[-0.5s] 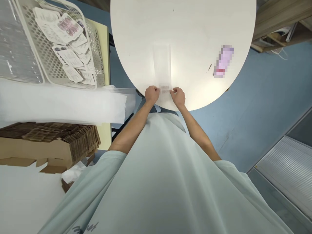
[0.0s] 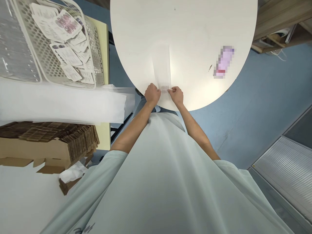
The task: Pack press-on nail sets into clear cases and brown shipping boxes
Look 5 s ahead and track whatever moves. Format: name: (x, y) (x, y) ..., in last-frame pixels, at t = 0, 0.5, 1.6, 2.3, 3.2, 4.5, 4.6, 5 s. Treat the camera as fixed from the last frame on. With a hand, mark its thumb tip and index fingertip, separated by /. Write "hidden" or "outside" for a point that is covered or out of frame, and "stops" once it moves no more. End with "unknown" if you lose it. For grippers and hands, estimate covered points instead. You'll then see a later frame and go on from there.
white foam wrapping sheet: (162, 69) (164, 70) (162, 71) (161, 72) (161, 84) (158, 88) (157, 88) (141, 75)
left hand: (159, 88)/(158, 86) (170, 102)/(170, 89) (161, 88)/(159, 85) (156, 84)/(157, 79) (159, 98)/(158, 89) (158, 91)/(154, 88) (157, 91)/(154, 86) (139, 79)/(139, 73)
right hand: (169, 89)/(170, 90) (166, 88)/(170, 94) (168, 86)/(168, 88) (163, 81)/(164, 80) (164, 97)/(162, 90) (164, 86)/(164, 89) (163, 87)/(164, 90) (148, 78)/(149, 81)

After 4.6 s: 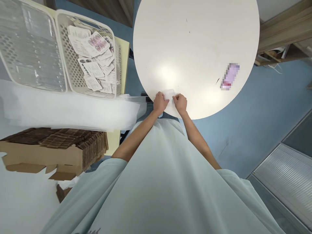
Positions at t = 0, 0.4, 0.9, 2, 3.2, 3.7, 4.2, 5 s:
white foam wrapping sheet: (169, 98) (155, 86) (152, 83) stops
brown cardboard shipping box: (44, 159) (44, 159) (44, 159) (44, 159) (39, 161) (30, 176) outside (198, 103)
left hand: (167, 100)/(165, 96) (152, 89)/(152, 83) (151, 92)/(154, 86) (121, 132)/(121, 124) (78, 155)/(84, 148) (56, 176)/(62, 166) outside (195, 114)/(202, 111)
right hand: (173, 96)/(173, 99) (160, 88)/(160, 91) (163, 91)/(161, 92) (156, 118)/(159, 118) (92, 155)/(84, 149) unknown

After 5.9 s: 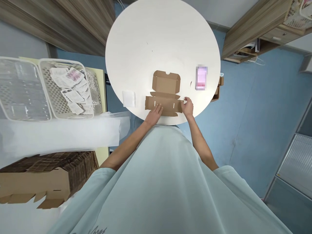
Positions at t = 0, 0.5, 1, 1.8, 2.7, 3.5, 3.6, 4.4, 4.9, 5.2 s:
left hand: (156, 115)/(163, 108) (155, 113)/(158, 112) unknown
right hand: (182, 101)/(183, 98) (165, 99)/(173, 84) (166, 115)/(170, 94) (166, 114)/(169, 95) (164, 114)/(168, 95) (180, 110)/(179, 111) (177, 110)/(177, 111) (174, 109)/(174, 110) (177, 112)/(179, 112) (176, 113)/(177, 114)

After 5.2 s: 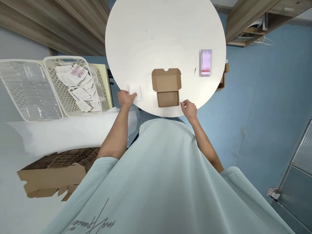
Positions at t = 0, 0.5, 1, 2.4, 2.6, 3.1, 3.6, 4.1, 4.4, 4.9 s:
white foam wrapping sheet: (135, 92) (150, 95) (165, 98) (167, 98) (167, 98) (169, 86) hidden hidden hidden hidden
brown cardboard shipping box: (167, 89) (167, 89) (167, 89) hidden (167, 87) (169, 81) (169, 88) (169, 93) stops
left hand: (135, 95)/(129, 93) (149, 96)/(145, 96) (163, 98)/(158, 98) unknown
right hand: (181, 102)/(182, 104) (168, 98)/(168, 101) (170, 97)/(170, 99) unknown

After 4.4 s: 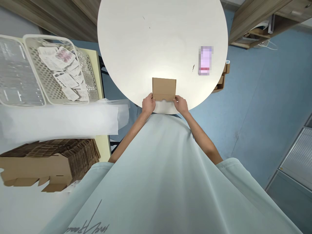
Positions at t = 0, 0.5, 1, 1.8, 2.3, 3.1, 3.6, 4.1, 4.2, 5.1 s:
brown cardboard shipping box: (164, 89) (164, 89) (165, 91) (164, 94) (164, 94) (164, 96) (165, 100) (162, 98) stops
left hand: (155, 98)/(156, 99) (155, 98)/(155, 94) (155, 96)/(155, 94) (155, 94)/(153, 90) (156, 96)/(152, 91) (155, 94)/(153, 93) (155, 101)/(154, 99) (153, 105)/(153, 100) stops
right hand: (172, 98)/(171, 98) (175, 99)/(173, 96) (174, 94)/(173, 92) (176, 92)/(175, 87) (174, 93)/(175, 89) (174, 93)/(175, 92) (174, 99)/(175, 98) (172, 102)/(172, 100) (172, 103)/(172, 102) (171, 104)/(172, 103)

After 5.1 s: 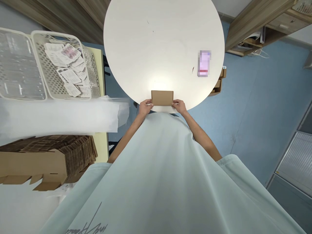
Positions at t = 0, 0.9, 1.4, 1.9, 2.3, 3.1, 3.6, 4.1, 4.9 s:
brown cardboard shipping box: (162, 98) (162, 98) (162, 98) (162, 98) (162, 98) (162, 98) (162, 98) (164, 98) (177, 111)
left hand: (153, 105)/(153, 101) (154, 105)/(153, 101) (153, 105)/(153, 100) (153, 105)/(153, 101) (153, 105)/(153, 100) (154, 105)/(153, 100) (154, 105)/(153, 100) (156, 102)/(153, 100) (171, 121)/(167, 116)
right hand: (171, 103)/(172, 103) (171, 104)/(172, 103) (172, 104)/(172, 103) (172, 104)/(172, 103) (172, 104)/(172, 103) (172, 104)/(172, 103) (171, 104)/(172, 103) (171, 103)/(173, 104) (184, 117)/(186, 116)

